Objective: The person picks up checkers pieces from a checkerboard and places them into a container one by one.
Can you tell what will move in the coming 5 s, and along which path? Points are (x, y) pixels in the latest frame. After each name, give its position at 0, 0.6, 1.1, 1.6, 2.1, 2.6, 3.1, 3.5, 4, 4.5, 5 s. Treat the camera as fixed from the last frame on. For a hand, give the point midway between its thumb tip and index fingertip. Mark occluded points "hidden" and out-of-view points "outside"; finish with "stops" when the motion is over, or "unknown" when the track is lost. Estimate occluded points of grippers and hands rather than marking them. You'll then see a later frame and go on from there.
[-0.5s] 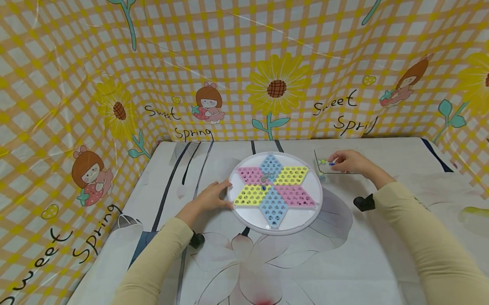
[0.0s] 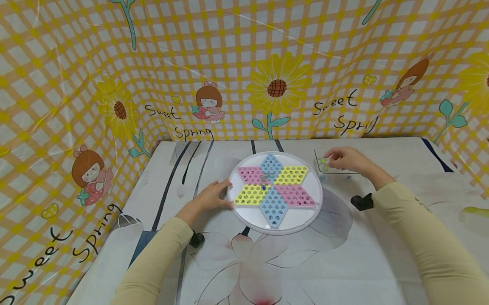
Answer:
blue glass marble: (264, 187) (264, 187) (264, 187) (264, 187) (263, 187) (264, 186) (265, 183) (270, 177) (285, 164) (303, 154) (322, 154)
right hand: (337, 161) (312, 160) (290, 168) (275, 180) (276, 188) (276, 188) (277, 186) (282, 179) (297, 165) (314, 156) (331, 156)

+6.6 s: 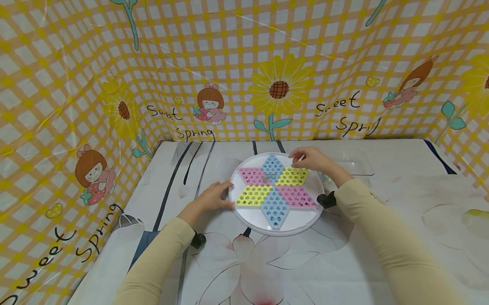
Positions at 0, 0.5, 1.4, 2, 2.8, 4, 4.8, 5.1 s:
clear glass marble: (273, 180) (273, 180) (272, 178) (275, 172) (290, 161) (330, 158) (336, 162) hidden
right hand: (303, 161) (289, 168) (285, 178) (287, 174) (301, 163) (339, 158) stops

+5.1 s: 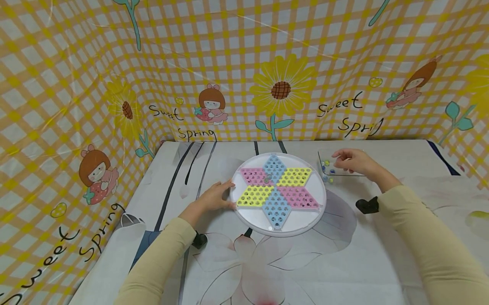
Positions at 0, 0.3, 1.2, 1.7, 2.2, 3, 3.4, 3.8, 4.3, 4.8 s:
clear glass marble: (269, 177) (269, 177) (269, 177) (269, 177) (269, 177) (271, 178) (271, 177) (273, 173) (280, 165) (294, 160)
right hand: (343, 160) (332, 157) (294, 166) (282, 174) (280, 178) (283, 180) (283, 179) (285, 174) (291, 167) (305, 162)

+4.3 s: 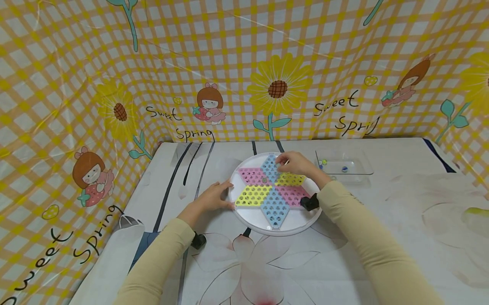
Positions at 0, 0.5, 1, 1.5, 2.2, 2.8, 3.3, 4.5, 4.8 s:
clear glass marble: (278, 164) (292, 159) (312, 154) (327, 157) (335, 161) (335, 163) hidden hidden hidden
right hand: (289, 166) (303, 161) (323, 156) (336, 157) (344, 161) (344, 163) (339, 159) (298, 165) (290, 169)

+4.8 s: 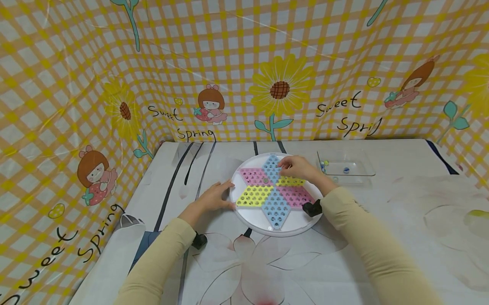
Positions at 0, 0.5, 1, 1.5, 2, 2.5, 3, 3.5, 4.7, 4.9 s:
greenish clear glass marble: (266, 180) (266, 180) (266, 180) (267, 181) (267, 180) (270, 176) (277, 168) (286, 165) (325, 159) (329, 159)
right hand: (292, 170) (282, 176) (278, 180) (279, 185) (280, 183) (283, 177) (288, 171) (297, 167) (334, 159) (339, 159)

